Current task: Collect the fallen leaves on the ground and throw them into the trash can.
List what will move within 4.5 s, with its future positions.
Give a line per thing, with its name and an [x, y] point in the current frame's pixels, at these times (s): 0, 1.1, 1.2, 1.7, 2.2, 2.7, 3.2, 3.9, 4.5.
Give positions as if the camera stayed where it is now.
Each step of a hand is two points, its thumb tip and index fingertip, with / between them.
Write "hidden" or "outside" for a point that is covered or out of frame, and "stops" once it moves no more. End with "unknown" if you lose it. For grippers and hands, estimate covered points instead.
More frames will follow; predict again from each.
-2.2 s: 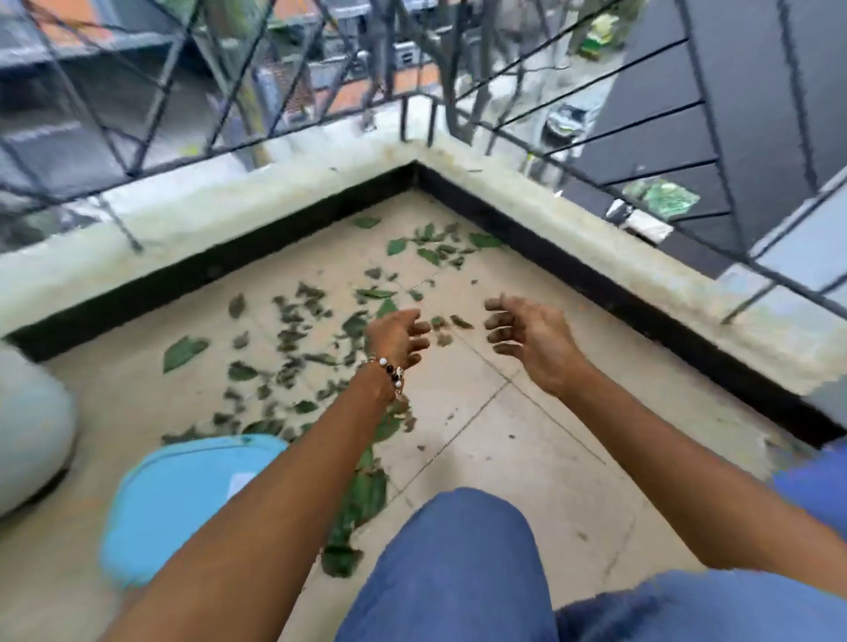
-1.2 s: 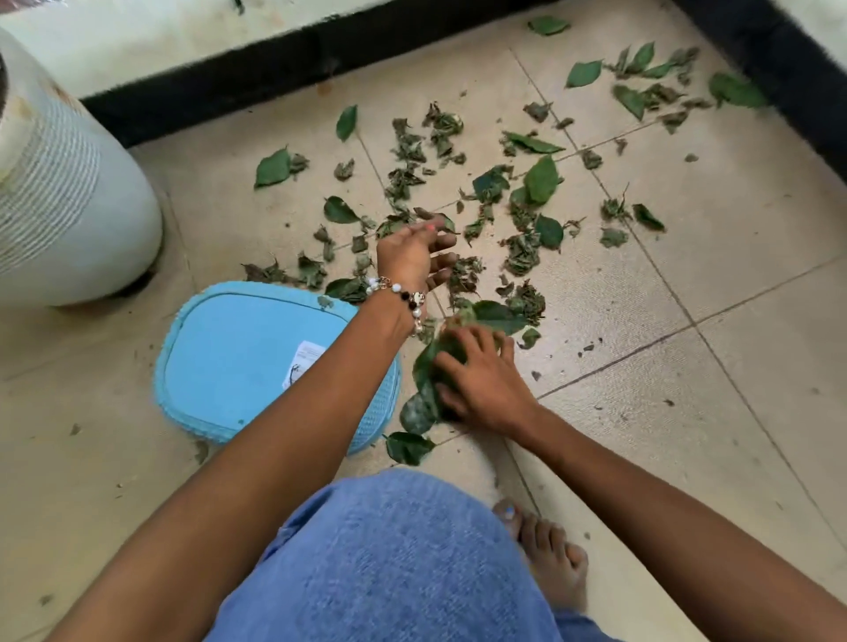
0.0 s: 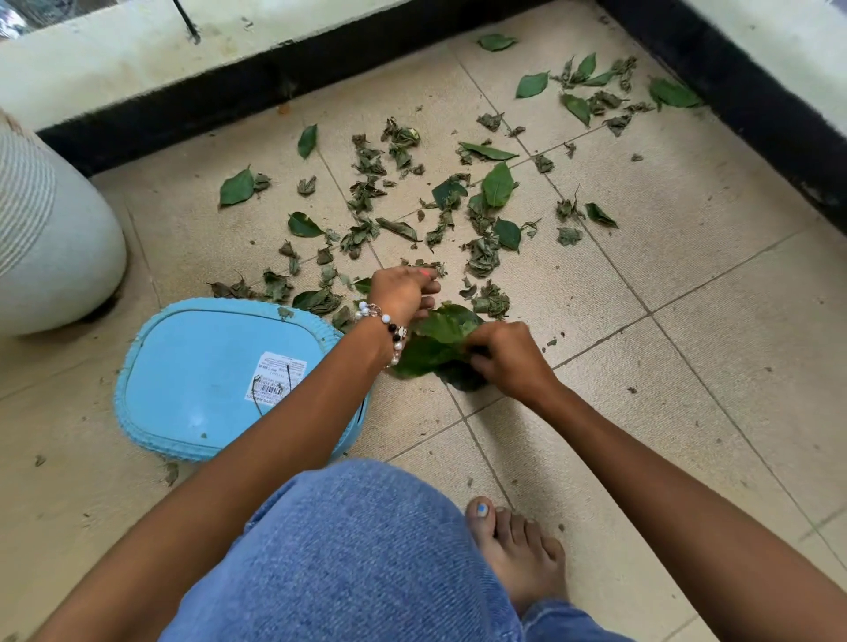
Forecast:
bunch of green leaves: [443, 344] [471, 332] [464, 331] [416, 330] [436, 319] [463, 300] [462, 322] [432, 314] [416, 294]
left hand: [424, 279]/[434, 279] [413, 238]/[423, 260] [414, 240]/[414, 260] [408, 254]/[404, 261] [412, 268]/[414, 271] [465, 266]/[478, 279] [461, 282]/[463, 286] [417, 276]/[420, 271] [411, 274]/[415, 267]
right hand: [467, 350]/[459, 344] [492, 316]/[500, 297] [462, 352]/[488, 310] [398, 354]/[415, 305] [456, 309]/[453, 302] [483, 342]/[482, 326] [493, 253]/[461, 277] [444, 353]/[444, 314] [486, 287]/[477, 276]

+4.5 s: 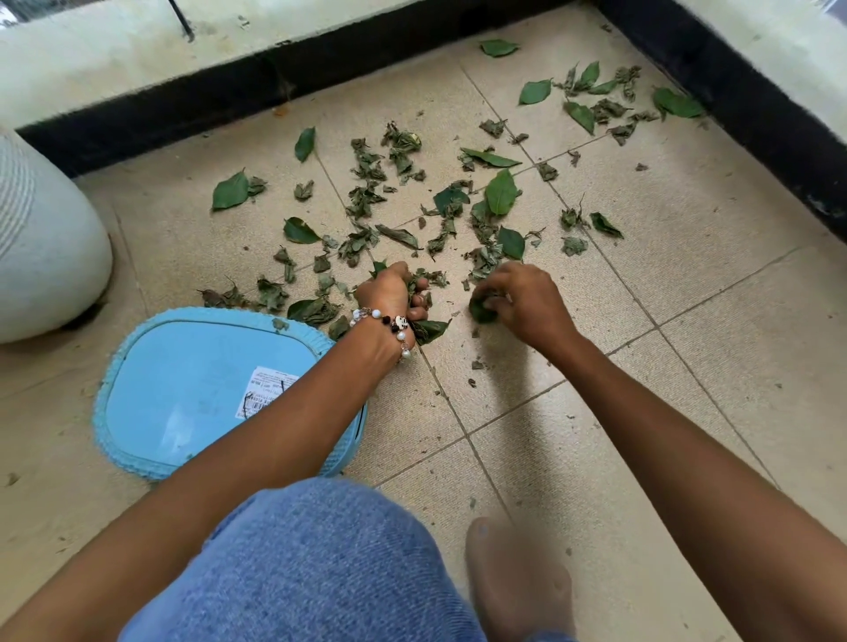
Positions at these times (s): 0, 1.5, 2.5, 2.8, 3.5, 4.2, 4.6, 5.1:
bunch of green leaves: [416, 304] [477, 299] hidden hidden outside hidden hidden hidden
left hand: [410, 283]/[415, 276] [449, 265]/[460, 262] unknown
right hand: [488, 297]/[478, 285] [505, 286]/[503, 274] unknown

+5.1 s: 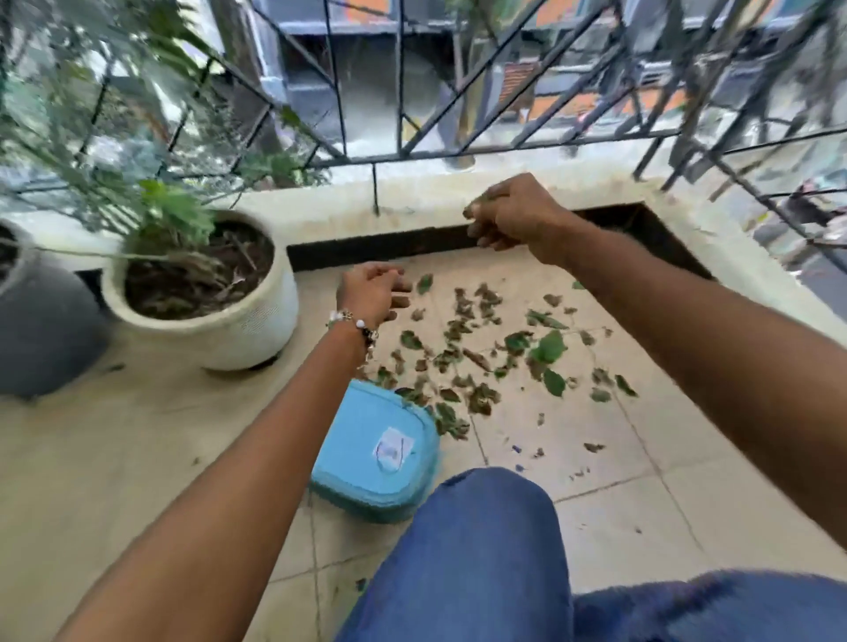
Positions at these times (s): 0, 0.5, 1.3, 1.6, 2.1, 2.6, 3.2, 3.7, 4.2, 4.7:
bunch of dry crumpled leaves: [437, 404] [428, 411] [460, 393] [411, 364] [348, 350] [313, 346] [325, 347] [289, 356] [313, 354] [343, 348]
left hand: [391, 275]/[403, 274] [367, 343]/[374, 338] [422, 336]/[430, 354] [402, 333]/[418, 346] [334, 329]/[346, 340] [305, 325]/[314, 335] [319, 330]/[327, 337] [283, 340]/[290, 345] [308, 341]/[315, 344] [339, 333]/[348, 337]
right hand: [472, 211]/[470, 221] [438, 416]/[426, 397] [454, 389]/[449, 379] [403, 367]/[394, 356] [405, 417]/[391, 400] [351, 387]/[328, 373] [405, 393]/[382, 372] [335, 385]/[306, 382] [385, 366]/[370, 365] [425, 399]/[399, 388]

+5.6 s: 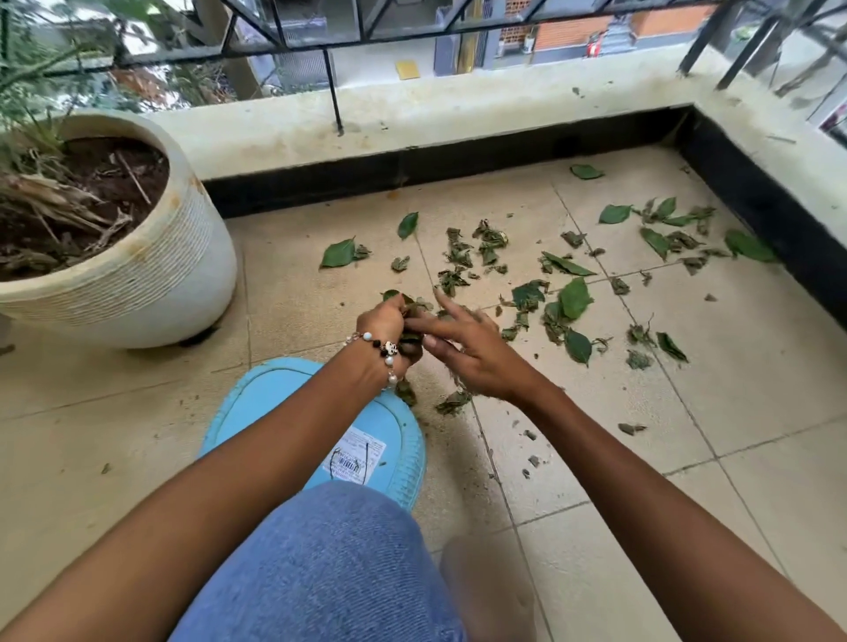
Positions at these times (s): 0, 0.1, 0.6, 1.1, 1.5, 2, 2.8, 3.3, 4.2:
bunch of dry crumpled leaves: [412, 322] [401, 313] [387, 309] [410, 322] [429, 333] [575, 228] hidden hidden hidden
left hand: [403, 301]/[418, 311] [394, 300]/[403, 307] [383, 291]/[384, 303] [408, 301]/[413, 314] [428, 308]/[437, 325] [537, 204]/[544, 212] unknown
right hand: [422, 341]/[401, 321] [438, 332]/[425, 316] [415, 407]/[383, 378] [489, 406]/[462, 366] [504, 383]/[497, 370] [607, 203]/[611, 178] unknown

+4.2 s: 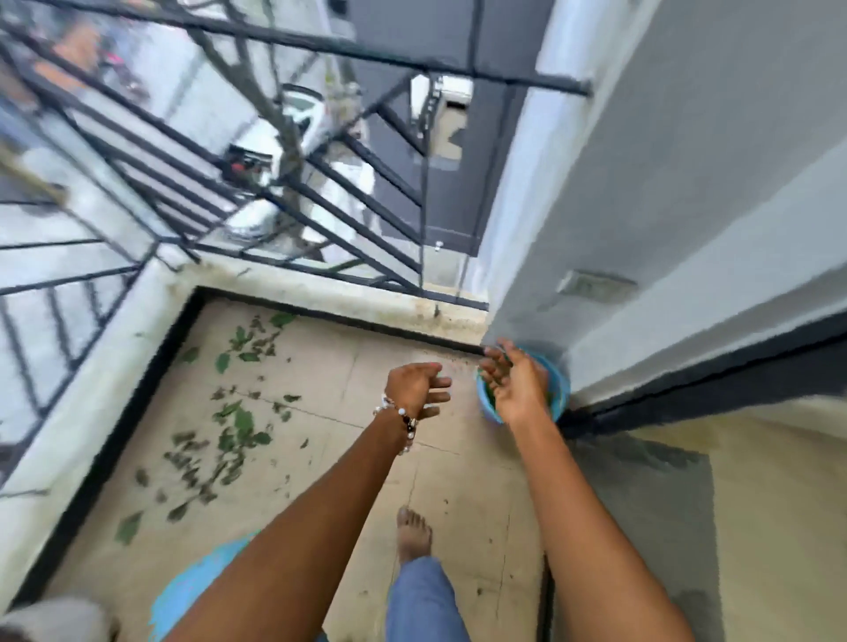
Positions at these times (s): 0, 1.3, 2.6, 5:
bunch of dry and small green leaves: [185, 457] [185, 457] [185, 457] [175, 482]
left hand: [438, 367]/[446, 368] outside [73, 553]/[77, 546] [134, 484]/[145, 488]
right hand: [501, 346]/[495, 344] outside [132, 530]/[115, 530] [149, 462]/[142, 456]

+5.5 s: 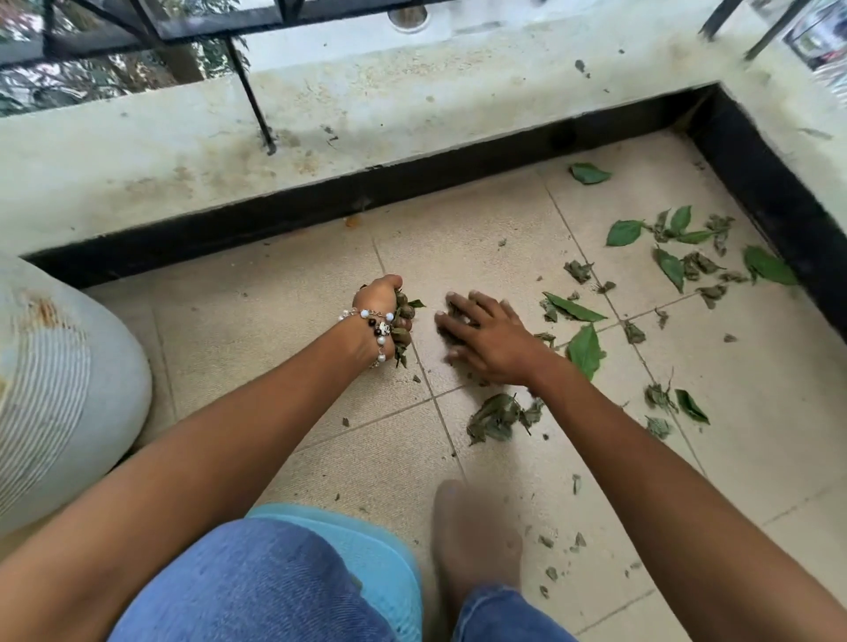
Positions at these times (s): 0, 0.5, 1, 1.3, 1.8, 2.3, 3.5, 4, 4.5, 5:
bunch of dry and small green leaves: [401, 326] [435, 355] [475, 356] [455, 349] [454, 350] [475, 363] [468, 349] [462, 344] [442, 338] [408, 331]
bunch of broad green leaves and scraps: [582, 353] [582, 353] [582, 353] [582, 353] [582, 353] [582, 353] [571, 358] [530, 388] [532, 368] [496, 344]
left hand: [399, 285]/[398, 301] [447, 320]/[445, 332] [478, 315]/[487, 336] [466, 325]/[468, 339] [459, 323]/[464, 339] [485, 342]/[489, 348] [486, 312]/[478, 330] [475, 309]/[467, 325] [458, 304]/[446, 319] [415, 291]/[409, 306]
right hand: [449, 350]/[437, 310] [495, 346]/[492, 329] [506, 367]/[496, 316] [469, 435]/[469, 371] [509, 437]/[495, 400] [530, 394]/[533, 375] [536, 365]/[580, 332] [495, 392]/[498, 370] [497, 400]/[535, 344] [447, 344]/[462, 319]

